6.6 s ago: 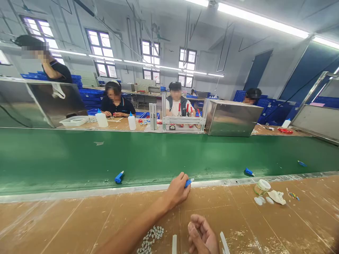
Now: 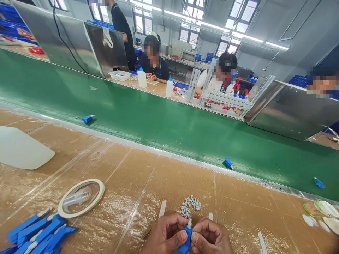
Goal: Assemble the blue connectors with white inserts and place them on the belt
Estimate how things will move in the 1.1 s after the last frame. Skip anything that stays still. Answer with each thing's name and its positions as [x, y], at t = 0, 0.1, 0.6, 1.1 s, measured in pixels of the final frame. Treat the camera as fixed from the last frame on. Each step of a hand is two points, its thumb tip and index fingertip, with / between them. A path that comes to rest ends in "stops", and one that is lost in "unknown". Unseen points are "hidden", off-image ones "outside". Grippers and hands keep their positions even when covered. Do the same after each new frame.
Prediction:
blue connector with white tip: [186, 238] [186, 241] [185, 241] [170, 142]
left hand: [186, 236]/[190, 237] [186, 237]/[190, 238] [187, 241]/[188, 241] [175, 142]/[176, 143]

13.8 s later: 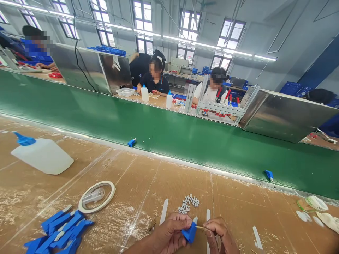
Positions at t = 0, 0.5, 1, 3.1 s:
blue connector with white tip: [190, 231] [188, 228] [177, 203] [182, 212]
left hand: [193, 221]/[188, 231] [190, 217]/[185, 226] [179, 197]/[177, 201] [183, 203]/[179, 213]

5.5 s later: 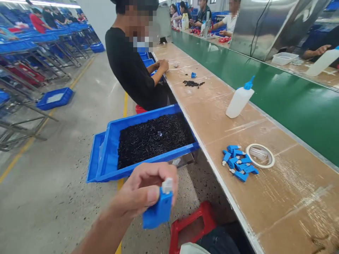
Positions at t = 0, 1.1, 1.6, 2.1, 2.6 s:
blue connector with white tip: [158, 207] hidden outside outside outside

